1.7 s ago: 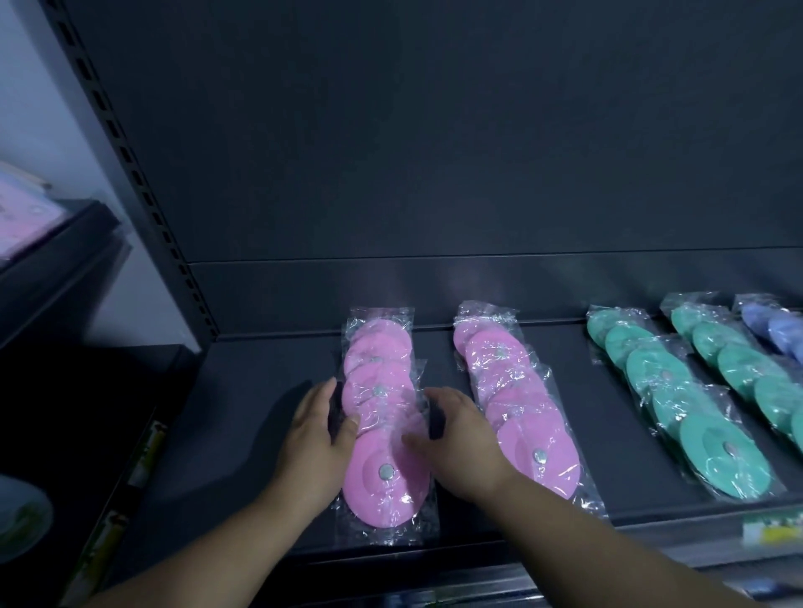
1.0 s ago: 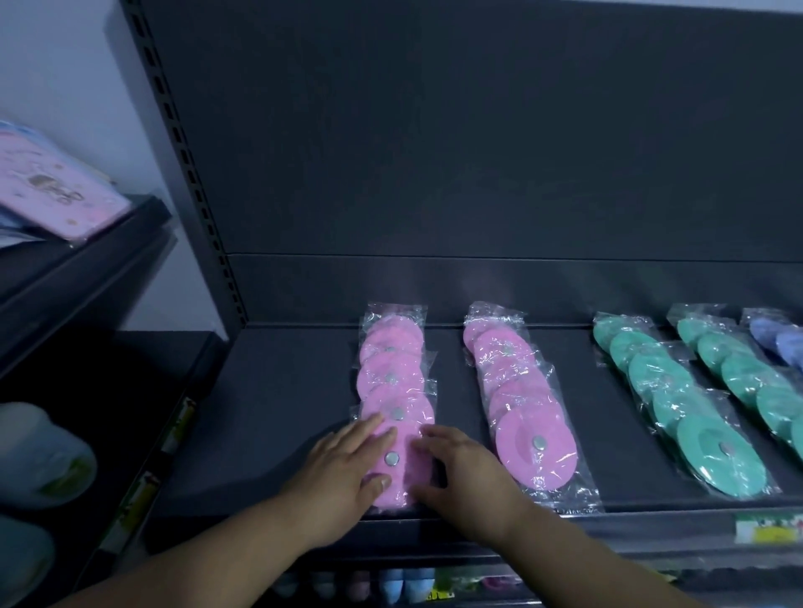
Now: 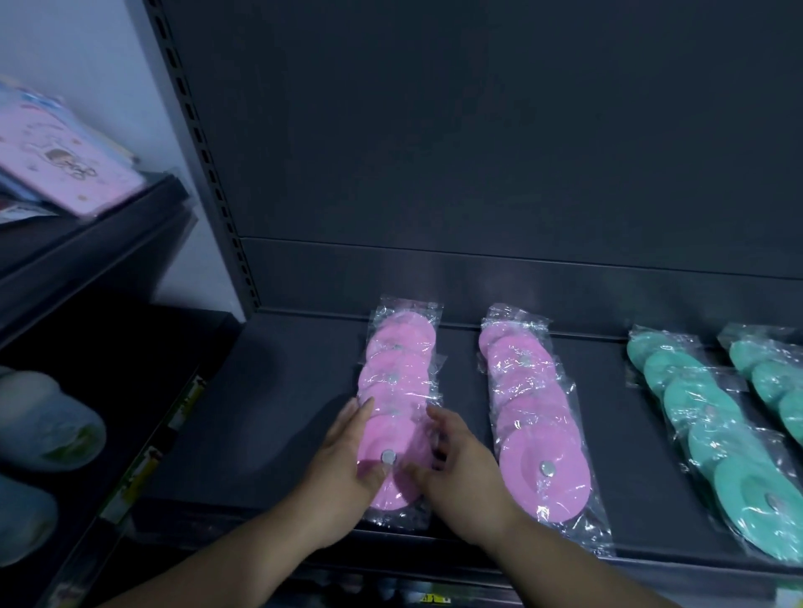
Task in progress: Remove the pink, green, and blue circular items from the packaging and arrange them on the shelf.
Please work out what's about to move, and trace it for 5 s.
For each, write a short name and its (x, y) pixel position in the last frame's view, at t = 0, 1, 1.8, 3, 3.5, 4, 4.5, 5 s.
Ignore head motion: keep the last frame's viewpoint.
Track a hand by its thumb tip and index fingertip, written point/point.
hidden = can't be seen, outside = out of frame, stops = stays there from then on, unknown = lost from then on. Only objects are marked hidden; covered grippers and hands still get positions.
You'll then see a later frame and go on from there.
left hand: (389, 456)/(373, 390) (393, 367)/(366, 331) (388, 334)/(367, 304) (512, 354)/(481, 333) (536, 454)/(503, 403) (504, 441)/(481, 379) (457, 461)/(432, 408) (708, 539)/(694, 457)
right hand: (398, 467)/(420, 408) (415, 363)/(431, 347) (432, 323)/(442, 314) (561, 354)/(558, 343) (562, 473)/(570, 419) (578, 486)/(557, 447) (579, 533)/(576, 476) (736, 557)/(733, 500)

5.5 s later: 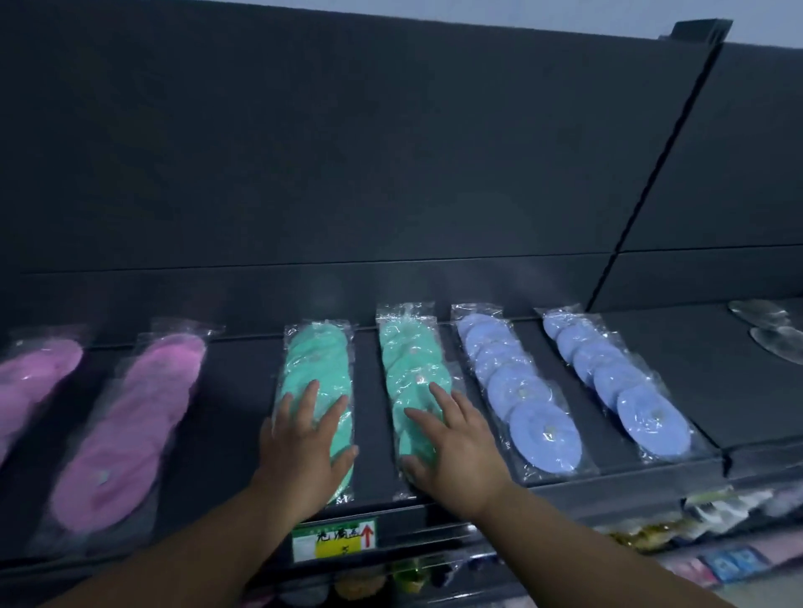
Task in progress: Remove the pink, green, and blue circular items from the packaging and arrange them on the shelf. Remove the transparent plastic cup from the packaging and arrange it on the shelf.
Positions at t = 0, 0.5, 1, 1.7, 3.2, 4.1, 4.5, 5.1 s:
shallow mesh strainer: (780, 342) (780, 342) (780, 342) (780, 342) (780, 342) (799, 347) outside outside
left hand: (356, 440)/(343, 386) (363, 440)/(338, 399) (471, 456)/(466, 419) (474, 478)/(464, 452) outside outside/(798, 314) outside outside
right hand: (404, 454)/(407, 402) (416, 449)/(417, 397) (511, 440)/(506, 400) (544, 465)/(556, 427) outside outside outside outside

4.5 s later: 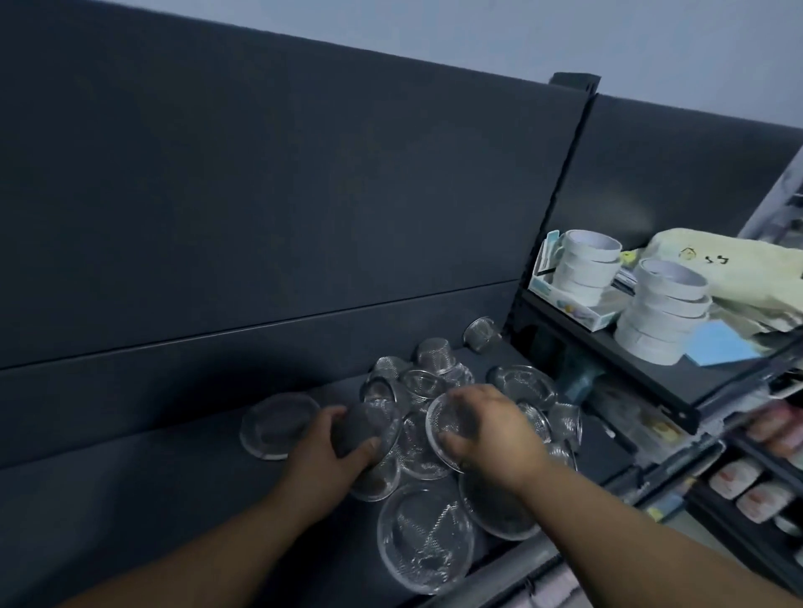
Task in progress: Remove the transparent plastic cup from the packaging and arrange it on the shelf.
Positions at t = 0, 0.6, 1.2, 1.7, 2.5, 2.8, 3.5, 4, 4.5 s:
shallow mesh strainer: (366, 429) (435, 427) (426, 421) stops
wide mesh strainer: (457, 429) (467, 409) (474, 410) stops
shallow mesh strainer: (280, 425) (280, 425) (312, 394) (450, 392) (458, 383) stops
small see-through mesh cup: (557, 469) (557, 469) (557, 469) (557, 469) (561, 476) (547, 435) (521, 427) (357, 454) outside
small see-through mesh cup: (565, 424) (565, 424) (565, 424) (567, 420) (572, 423) (587, 415) (561, 402) (430, 407) (112, 464)
left hand: (374, 443)/(349, 412) (441, 416)/(421, 379) (319, 410)/(297, 373) (467, 398)/(451, 361) (567, 456)/(541, 421) (547, 418)/(543, 417) (516, 402)/(525, 405) (344, 422)/(372, 429) outside
right hand: (439, 436)/(443, 392) (465, 402)/(459, 372) (470, 407)/(462, 384) (584, 420)/(578, 396) (580, 445)/(577, 397) (600, 420)/(596, 403) (574, 424)/(575, 381) (432, 438)/(435, 393) (71, 504)/(107, 444)

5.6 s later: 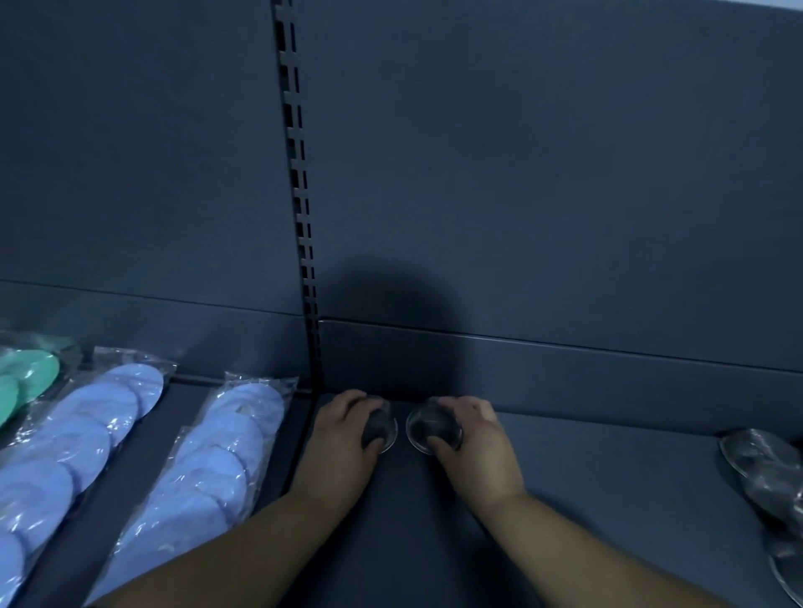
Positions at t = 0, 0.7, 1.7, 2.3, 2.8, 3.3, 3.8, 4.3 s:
small see-through mesh cup: (433, 426) (460, 429) stops
small see-through mesh cup: (784, 487) (784, 487) (784, 487) (784, 487) (784, 487) (755, 485) (730, 483) outside
left hand: (377, 443)/(383, 400) (373, 445)/(382, 401) outside outside outside outside/(752, 423) (791, 469)/(748, 449) outside
right hand: (432, 444)/(433, 402) (464, 446)/(469, 402) outside outside outside outside outside outside

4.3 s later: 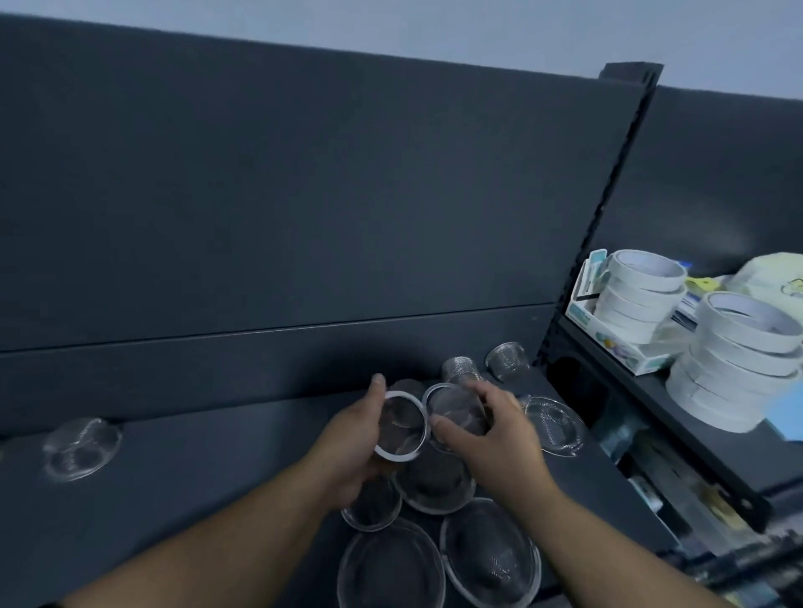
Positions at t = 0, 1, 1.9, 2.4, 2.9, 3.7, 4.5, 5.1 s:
small see-through mesh cup: (398, 425) (171, 513) outside (7, 536) outside stops
small see-through mesh cup: (457, 412) (277, 500) outside (21, 537) (34, 530) stops
left hand: (389, 381)/(411, 409) (154, 511)/(165, 525) outside outside (14, 565)/(27, 485) (406, 430)/(394, 384) (416, 411)/(404, 379) (411, 402)/(396, 360)
right hand: (430, 422)/(457, 381) (241, 517)/(274, 461) outside/(5, 507) outside/(27, 488) (115, 542)/(172, 474) (465, 410)/(481, 380) (441, 378)/(460, 354) (445, 365)/(457, 345)

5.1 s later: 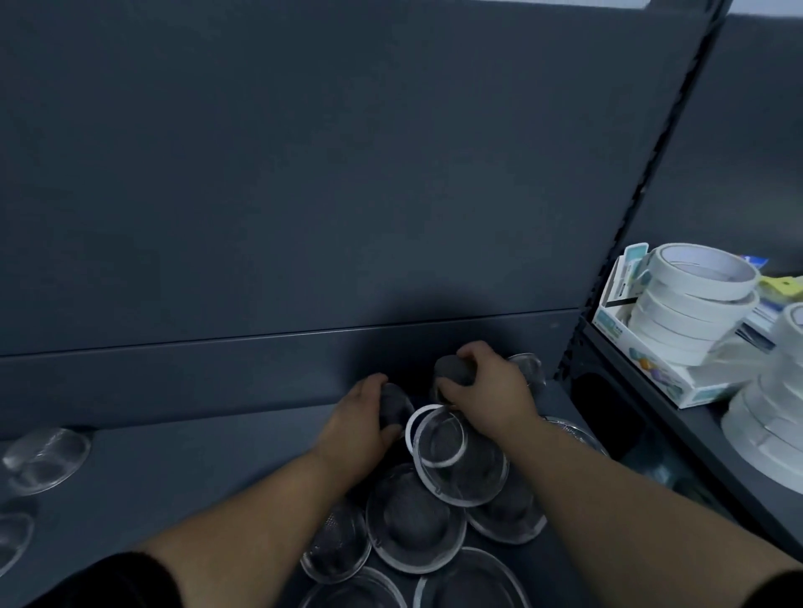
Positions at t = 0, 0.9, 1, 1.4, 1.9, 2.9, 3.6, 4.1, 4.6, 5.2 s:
small see-through mesh cup: (393, 407) (195, 467) (148, 483) outside outside outside stops
small see-through mesh cup: (454, 375) (234, 472) (180, 498) outside outside outside hidden hidden hidden hidden
small see-through mesh cup: (335, 543) (335, 543) (335, 543) (335, 543) (335, 543) (335, 543) (345, 520) (340, 453) (336, 462) (275, 478)
small see-through mesh cup: (437, 435) (437, 435) (437, 435) (437, 435) (437, 435) (437, 435) (437, 435) (437, 435) (421, 414) (349, 435)
left hand: (399, 423)/(386, 372) (151, 501)/(147, 428) (82, 525)/(85, 447) outside outside outside (359, 548)/(353, 468) (358, 474)/(346, 421) (350, 474)/(338, 421) (288, 495)/(278, 437)
right hand: (441, 381)/(458, 357) (221, 471)/(269, 412) (166, 496)/(223, 433) outside outside outside/(64, 567) (482, 507)/(500, 476) (447, 437)/(464, 396) (402, 438)/(418, 387) (334, 447)/(377, 417)

